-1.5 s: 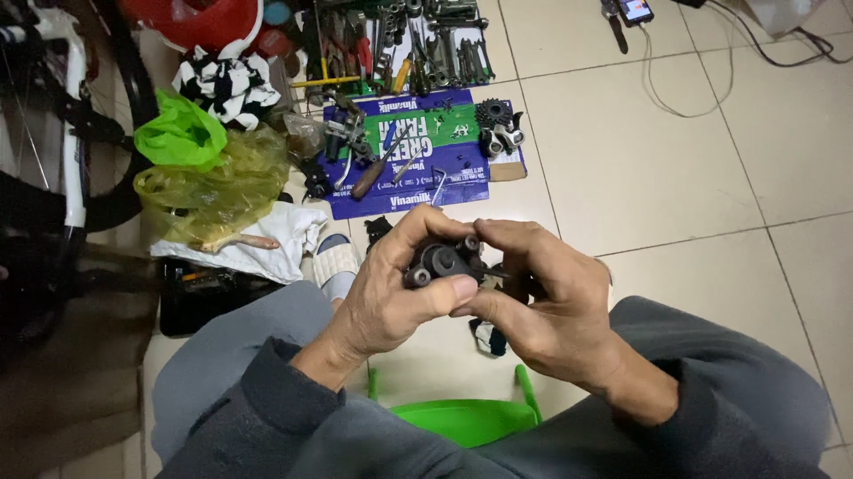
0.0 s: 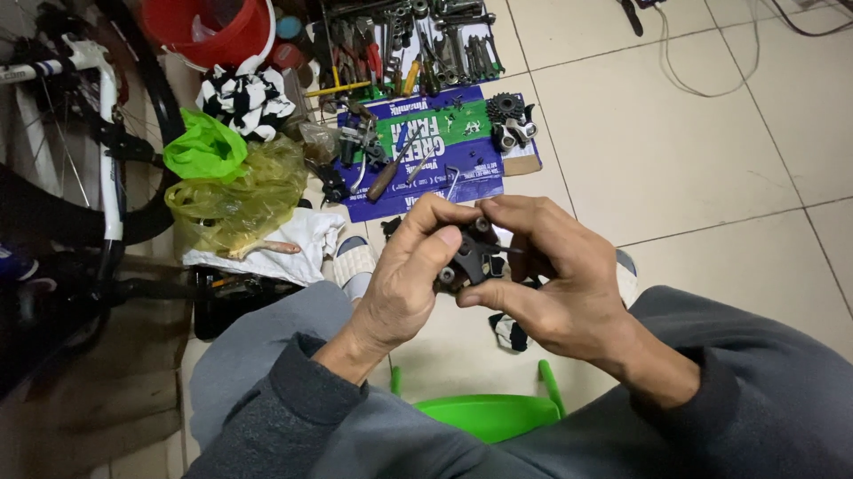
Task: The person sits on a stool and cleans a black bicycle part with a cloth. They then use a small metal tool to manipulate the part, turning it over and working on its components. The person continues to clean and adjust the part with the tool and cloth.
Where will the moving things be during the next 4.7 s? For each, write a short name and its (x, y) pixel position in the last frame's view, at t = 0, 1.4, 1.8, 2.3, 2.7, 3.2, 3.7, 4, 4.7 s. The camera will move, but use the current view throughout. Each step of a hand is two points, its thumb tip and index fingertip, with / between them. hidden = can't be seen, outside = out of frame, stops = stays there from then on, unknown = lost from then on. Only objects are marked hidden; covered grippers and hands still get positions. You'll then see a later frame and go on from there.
black bicycle brake caliper: (469, 255) (469, 253) (470, 247) (481, 241) (489, 227) (488, 233) (488, 236) (490, 238) (494, 242)
dark metal hex key: (509, 250) (515, 247) (510, 238) (518, 230) (524, 223) (532, 214) (526, 216) (525, 218) (526, 223)
left hand: (451, 234)/(475, 221) (479, 261)/(483, 239) (485, 259)/(476, 208) (484, 252)/(504, 213) (482, 216)/(503, 213) (480, 204)/(510, 210) (488, 210)/(505, 217) (496, 216)/(501, 224) (505, 225)/(512, 224)
right hand: (461, 301)/(491, 211) (468, 294)/(497, 225) (477, 296)/(500, 205) (510, 253)/(510, 205) (540, 225)/(527, 208) (549, 212)/(523, 203) (538, 224)/(518, 197) (539, 226)/(515, 198) (539, 228)/(530, 204)

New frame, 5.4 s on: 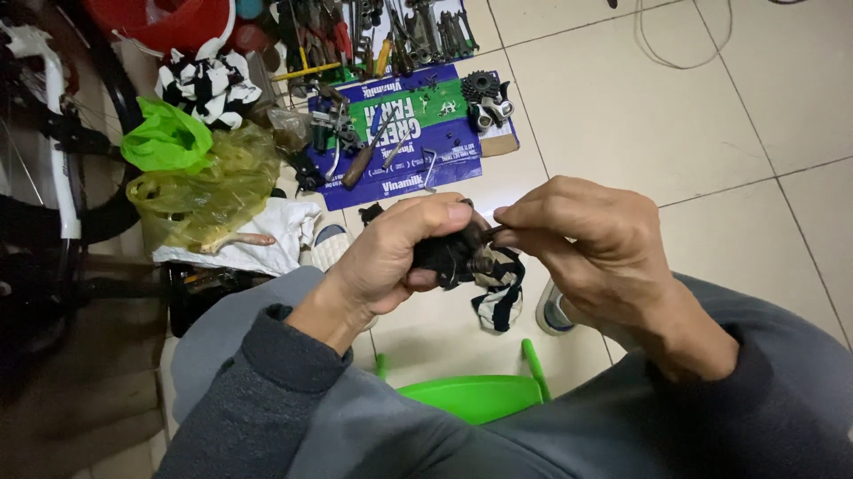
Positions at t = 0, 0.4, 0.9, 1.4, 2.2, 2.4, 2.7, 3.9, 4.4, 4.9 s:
black bicycle brake caliper: (453, 251) (460, 253) (462, 252) (451, 236) (462, 212) (475, 210) (486, 226) (487, 243) (490, 236) (495, 252)
dark metal hex key: (496, 232) (514, 175) (506, 191) (489, 214) (500, 206) (510, 204) (526, 200) (524, 223) (537, 232) (535, 241)
left hand: (463, 210)/(480, 230) (475, 215)/(472, 236) (483, 213)/(467, 234) (462, 193)/(483, 216) (481, 207)/(491, 192) (463, 194)/(488, 177) (472, 203)/(499, 193) (476, 211)/(476, 228) (484, 220)/(490, 210) (487, 222)/(487, 245)
right hand: (495, 233)/(497, 224) (501, 225)/(502, 201) (504, 225)/(506, 172) (519, 242)/(497, 241) (508, 230)/(505, 175) (497, 251)/(508, 151) (490, 266)/(517, 166) (486, 273)/(504, 206) (462, 285)/(507, 198) (477, 290)/(505, 212)

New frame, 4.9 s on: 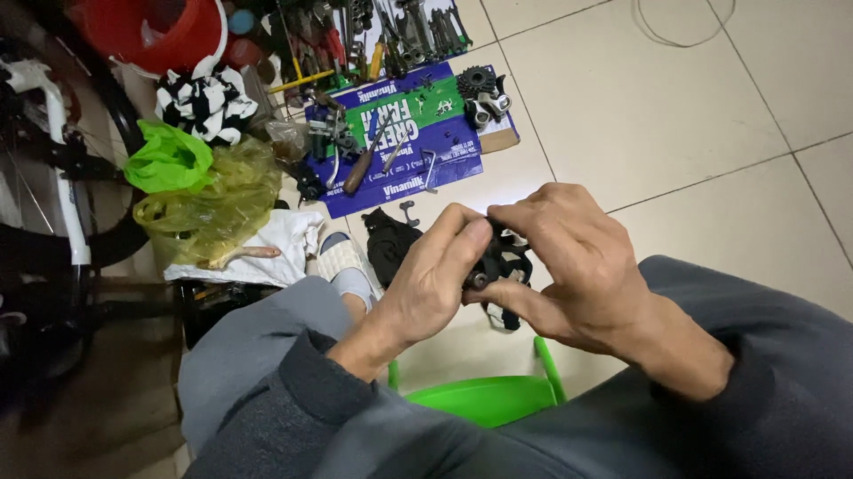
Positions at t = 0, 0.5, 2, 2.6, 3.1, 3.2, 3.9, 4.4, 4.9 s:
black bicycle brake caliper: (489, 255) (497, 264) (493, 226) (488, 222) (480, 209) (480, 207) (478, 222) (476, 228) (479, 230)
dark metal hex key: (529, 242) (527, 252) (542, 191) (541, 182) hidden hidden hidden hidden hidden
left hand: (479, 225)/(482, 247) (480, 254)/(494, 251) (471, 205)/(499, 198) (525, 258)/(504, 186) (510, 223)/(503, 203) (510, 222)/(507, 200) (461, 203)/(502, 175) (460, 208)/(503, 189) (455, 203)/(505, 194)
right hand: (471, 297)/(495, 215) (497, 288)/(500, 225) (527, 242)/(517, 210) (534, 228)/(524, 200) (516, 185)/(503, 188) (514, 181)/(503, 189) (503, 255)/(502, 205) (492, 258)/(495, 215) (479, 273)/(499, 203)

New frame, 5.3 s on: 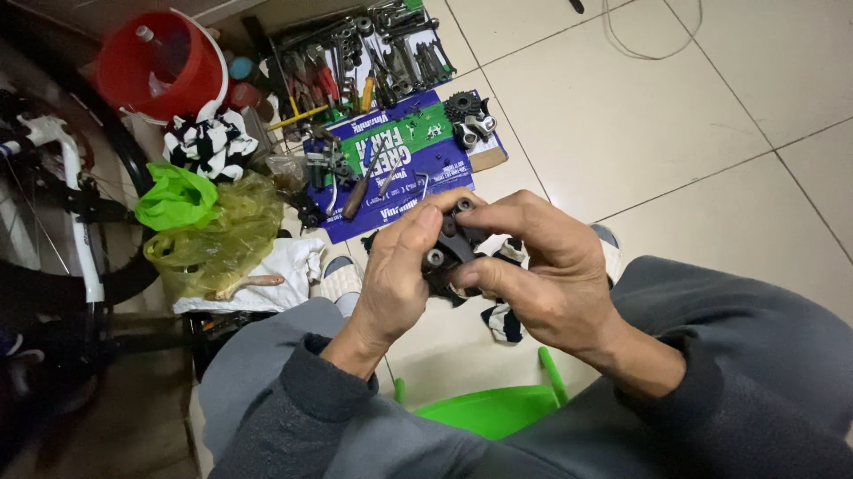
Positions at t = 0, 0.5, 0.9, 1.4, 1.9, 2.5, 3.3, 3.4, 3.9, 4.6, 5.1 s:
black bicycle brake caliper: (450, 241) (447, 243) (443, 248) (440, 243) (425, 248) (420, 254) (436, 247) (438, 250) (434, 244) (438, 248) (442, 252)
left hand: (430, 211)/(480, 209) (428, 217)/(470, 208) (422, 223)/(460, 203) (417, 227)/(457, 197) (407, 230)/(447, 203) (403, 233)/(448, 214) (417, 234)/(445, 201) (418, 237)/(447, 205) (416, 229)/(450, 208) (427, 250)/(452, 201) (432, 258)/(451, 204)
right hand: (458, 276)/(467, 220) (455, 273)/(462, 241) (446, 279)/(455, 250) (464, 271)/(458, 226) (448, 273)/(443, 242) (440, 274)/(437, 249) (447, 264)/(452, 230) (449, 264)/(459, 230) (448, 257)/(463, 262) (452, 252)/(466, 241) (453, 259)/(465, 244)

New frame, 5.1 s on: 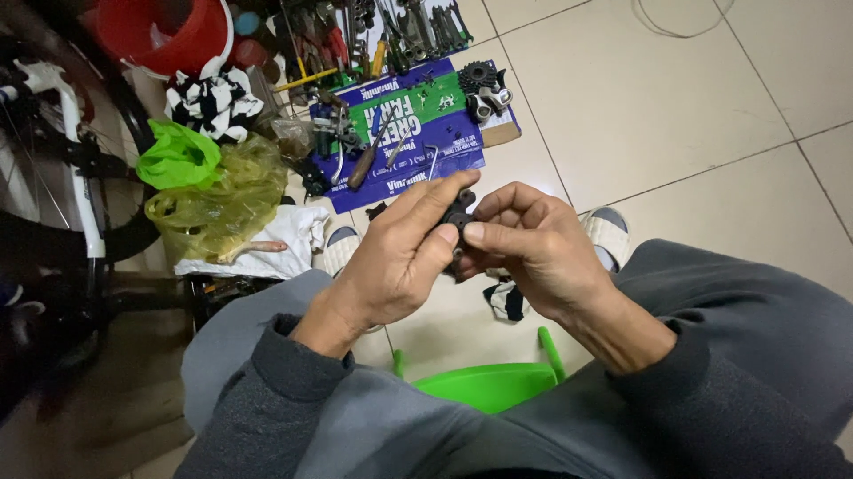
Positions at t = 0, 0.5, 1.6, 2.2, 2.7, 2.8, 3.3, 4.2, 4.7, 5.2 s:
black bicycle brake caliper: (457, 224) (457, 235) (456, 234) (463, 240) (460, 237) (459, 235) (451, 224) (462, 225) (457, 212) (452, 207)
left hand: (448, 229)/(471, 173) (448, 247)/(472, 188) (446, 243)/(477, 196) (446, 237)/(477, 197) (445, 229)/(473, 193) (444, 225)/(470, 192) (436, 216)/(458, 181) (451, 225)/(468, 182) (440, 206)/(455, 161) (452, 232)/(459, 160)
right hand: (469, 232)/(481, 218) (471, 241)/(485, 222) (473, 238)/(493, 218) (476, 243)/(494, 219) (476, 229)/(491, 218) (476, 225)/(492, 216) (479, 215)/(482, 192) (500, 197)/(487, 197) (483, 208)/(480, 188) (484, 217)/(482, 206)

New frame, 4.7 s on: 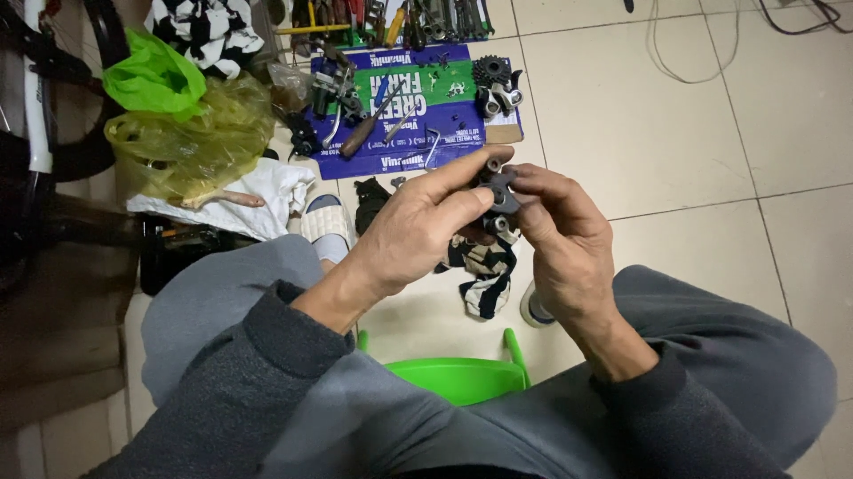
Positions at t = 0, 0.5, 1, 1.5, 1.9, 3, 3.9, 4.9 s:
black bicycle brake caliper: (497, 200) (497, 193) (497, 228) (506, 217) (510, 217) (483, 188) (354, 97) (381, 145)
left hand: (486, 190)/(506, 146) (501, 218)/(523, 146) (504, 247)/(537, 180) (499, 224)/(529, 158) (499, 218)/(533, 163) (470, 174)/(496, 125) (339, 79)/(370, 81) (375, 136)/(380, 128)
right hand: (526, 200)/(522, 180) (524, 210)/(519, 199) (519, 233)/(529, 243) (521, 223)/(535, 237) (525, 227)/(537, 238) (505, 227)/(505, 187) (477, 205)/(479, 202) (436, 170)/(440, 167)

